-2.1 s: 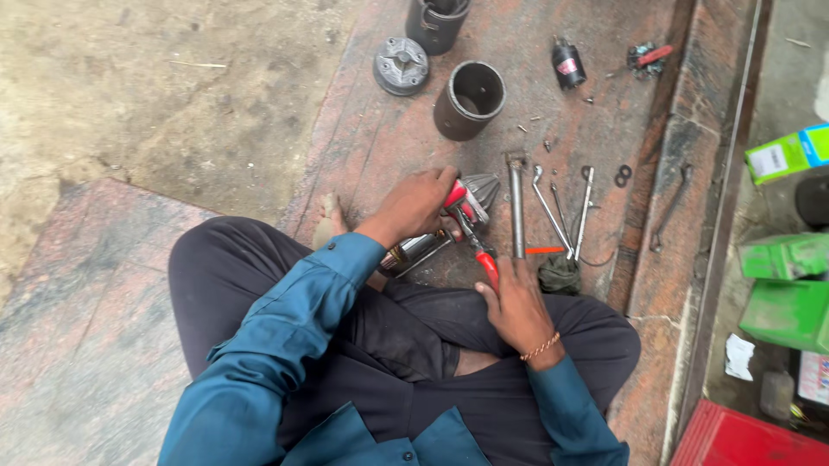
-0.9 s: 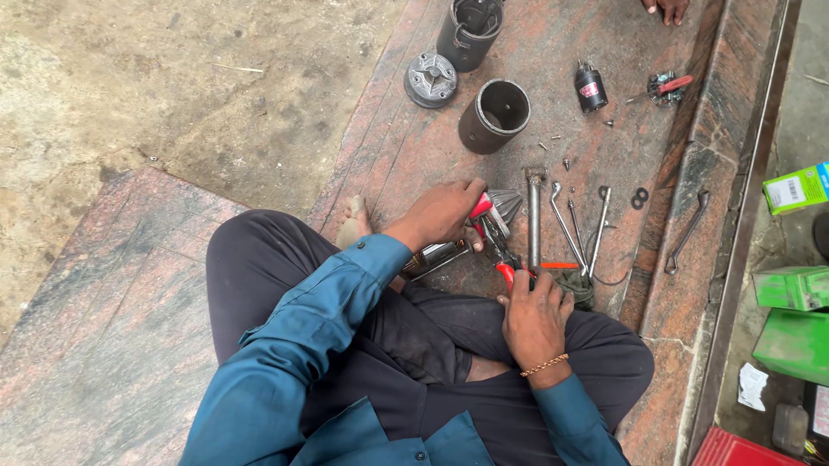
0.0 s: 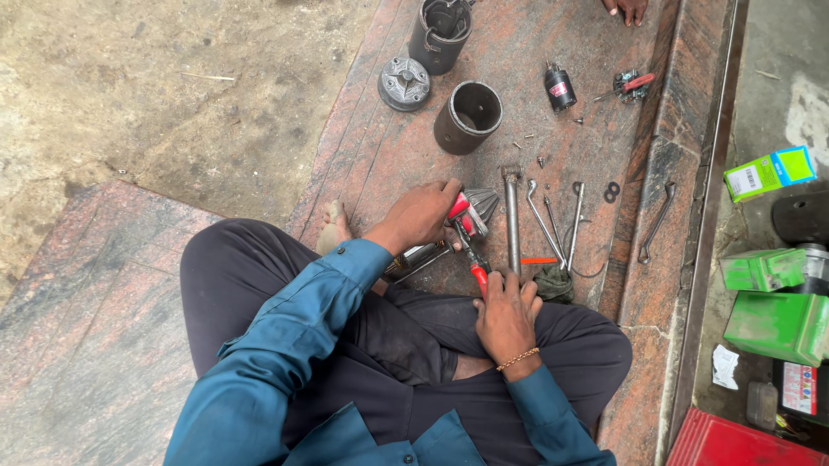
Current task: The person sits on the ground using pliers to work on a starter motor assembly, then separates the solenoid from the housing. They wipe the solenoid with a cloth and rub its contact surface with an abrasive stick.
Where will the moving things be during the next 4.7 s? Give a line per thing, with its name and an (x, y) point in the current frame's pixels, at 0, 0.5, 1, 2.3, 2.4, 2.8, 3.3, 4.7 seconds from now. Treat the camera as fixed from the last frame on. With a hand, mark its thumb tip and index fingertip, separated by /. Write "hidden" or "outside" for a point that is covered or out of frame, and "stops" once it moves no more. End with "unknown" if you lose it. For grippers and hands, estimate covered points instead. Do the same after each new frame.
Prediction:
left hand: (459, 246)/(455, 189) (461, 241)/(456, 187) (459, 242)/(457, 191) (459, 246)/(461, 190) (460, 246)/(462, 190) (471, 248)/(462, 193) (476, 214)/(460, 188) (475, 217)/(464, 191)
right hand: (478, 304)/(491, 283) (471, 296)/(488, 280) (479, 288)/(500, 274) (473, 297)/(494, 285) (473, 296)/(495, 285) (474, 298)/(510, 259) (476, 293)/(498, 272) (482, 301)/(502, 260)

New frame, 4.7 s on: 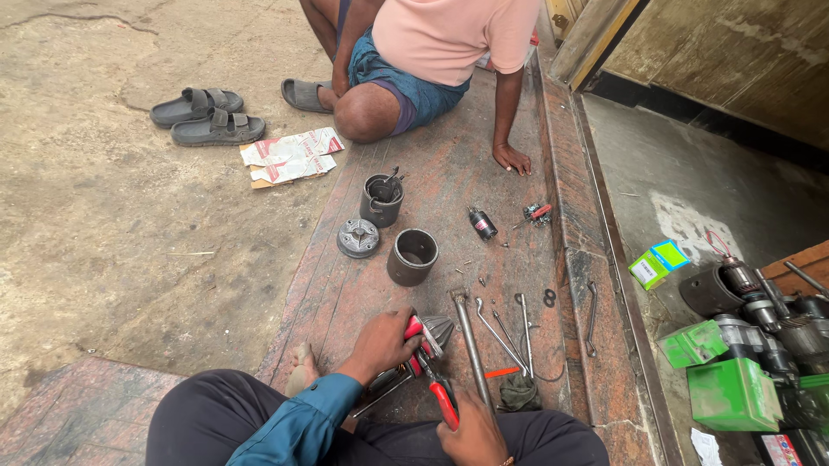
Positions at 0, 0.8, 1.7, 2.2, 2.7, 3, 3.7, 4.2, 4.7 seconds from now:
red-handled pliers: (437, 387) (428, 383) (417, 386) (419, 394) (422, 389) (424, 386) (498, 344) (424, 438) (443, 412)
left hand: (421, 340)/(409, 319) (412, 334)/(400, 312) (411, 334)/(398, 313) (413, 339)/(402, 317) (410, 330)/(401, 309) (406, 335)/(397, 313) (407, 313)/(391, 311) (407, 315)/(401, 313) (383, 300)/(407, 328)
right hand: (445, 423)/(456, 378) (429, 416)/(444, 366) (409, 425)/(440, 388) (402, 413)/(438, 375) (453, 351)/(478, 326) (420, 385)/(442, 365) (496, 362)/(473, 346) outside/(409, 442) (439, 443)/(430, 432)

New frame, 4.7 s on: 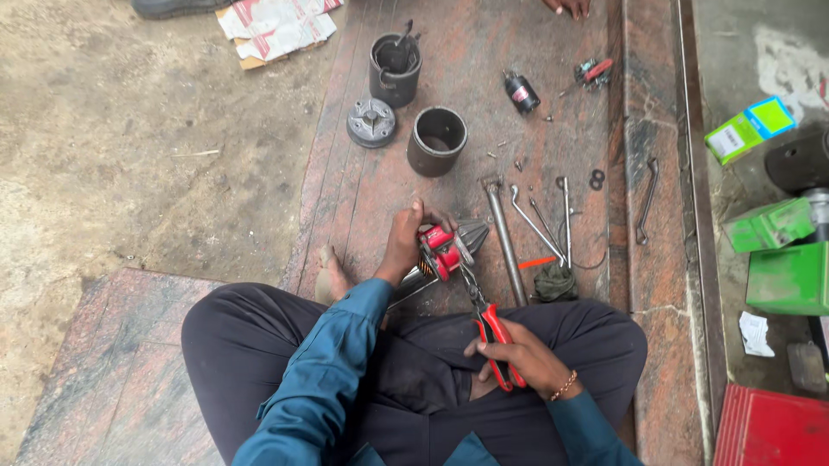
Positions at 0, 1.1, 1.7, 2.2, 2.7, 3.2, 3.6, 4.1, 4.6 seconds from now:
red-handled pliers: (484, 315) (462, 287) (466, 292) (474, 289) (474, 312) (470, 295) (470, 301) (474, 304) (466, 303)
left hand: (413, 202)/(442, 231) (453, 226)/(428, 220) (441, 225)/(424, 228) (444, 217)/(436, 225) (453, 230)/(445, 233) (463, 242)/(438, 236) (467, 246)/(437, 243) (470, 246)/(441, 245) (467, 252)/(444, 242)
right hand: (481, 345)/(471, 331) (462, 313)/(485, 300) (463, 327)/(471, 310) (479, 332)/(474, 315) (469, 342)/(459, 328) (462, 328)/(473, 321) (460, 328)/(475, 321) (462, 328)/(474, 309) (454, 327)/(469, 309)

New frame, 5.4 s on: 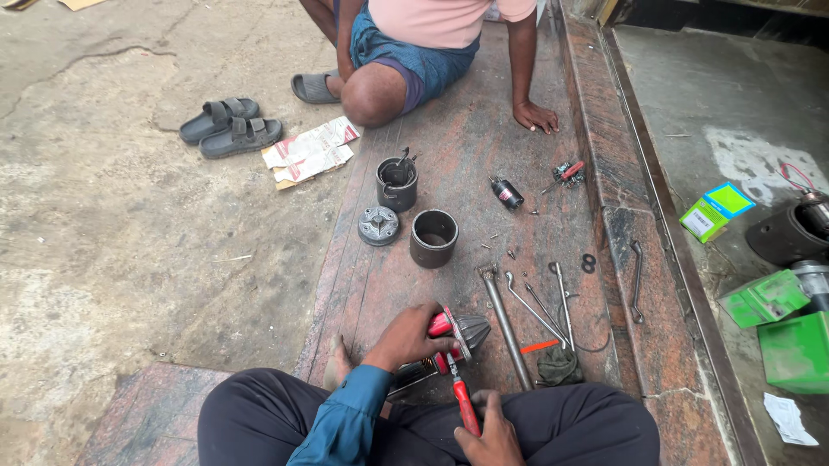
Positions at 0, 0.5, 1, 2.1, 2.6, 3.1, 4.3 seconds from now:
red-handled pliers: (460, 387) (458, 384) (463, 386) (476, 390) (477, 388) (478, 389) (471, 396)
left hand: (455, 346)/(441, 314) (445, 353)/(469, 333) (447, 354)/(465, 330) (337, 252)/(346, 267) (386, 283)/(396, 310) (134, 255)/(91, 284) (448, 353)/(443, 311)
right hand: (459, 429)/(475, 395) (456, 431)/(459, 399) (461, 433)/(468, 393) (480, 430)/(475, 413) (481, 428)/(478, 413) (476, 425)/(479, 412) (476, 429)/(468, 404)

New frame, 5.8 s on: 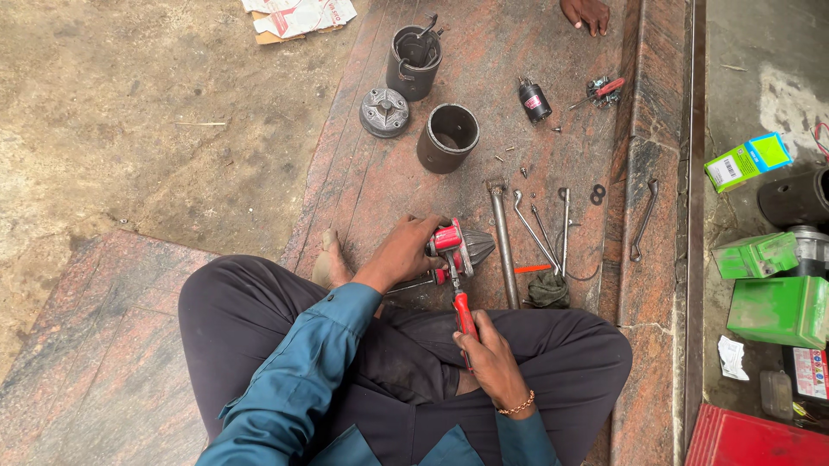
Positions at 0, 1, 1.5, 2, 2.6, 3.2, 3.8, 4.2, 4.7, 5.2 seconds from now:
left hand: (443, 268)/(445, 223) (461, 229)/(436, 237) (463, 241)/(440, 230) (462, 242)/(438, 233) (469, 244)/(448, 237) (469, 242)/(443, 235) (471, 241)/(436, 237) (474, 241)/(440, 239) (469, 232)/(439, 232) (472, 244)/(442, 235)
right hand: (457, 332)/(465, 332) (456, 326)/(466, 326) (439, 316)/(451, 305) (435, 311)/(444, 301) (416, 314)/(422, 303) (436, 310)/(437, 303) (446, 339)/(452, 334) (451, 352)/(452, 336) (445, 333)/(445, 324) (451, 344)/(455, 329)

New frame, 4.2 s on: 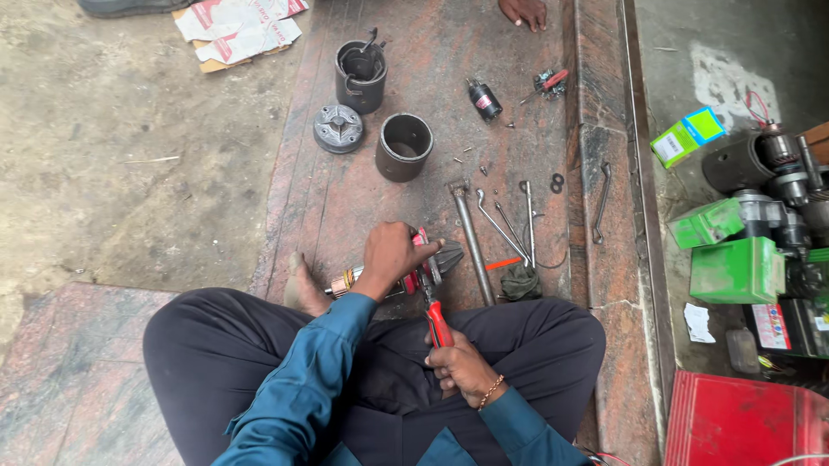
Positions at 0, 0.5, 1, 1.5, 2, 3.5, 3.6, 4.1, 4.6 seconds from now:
red-handled pliers: (434, 308) (432, 297) (434, 301) (433, 309) (435, 335) (448, 230) stops
left hand: (439, 246)/(406, 248) (433, 238)/(405, 242) (437, 250)/(408, 244) (433, 244)/(409, 246) (433, 248)/(411, 249) (360, 202)/(404, 208) (364, 204)/(412, 206) (338, 192)/(358, 201) (385, 293)/(363, 257)
right hand: (430, 359)/(429, 343) (425, 340)/(424, 331) (431, 350)/(434, 334) (432, 362)/(429, 343) (428, 382)/(425, 359) (404, 299)/(415, 226) (405, 303)/(417, 225) (386, 269)/(417, 246) (420, 254)/(430, 240)

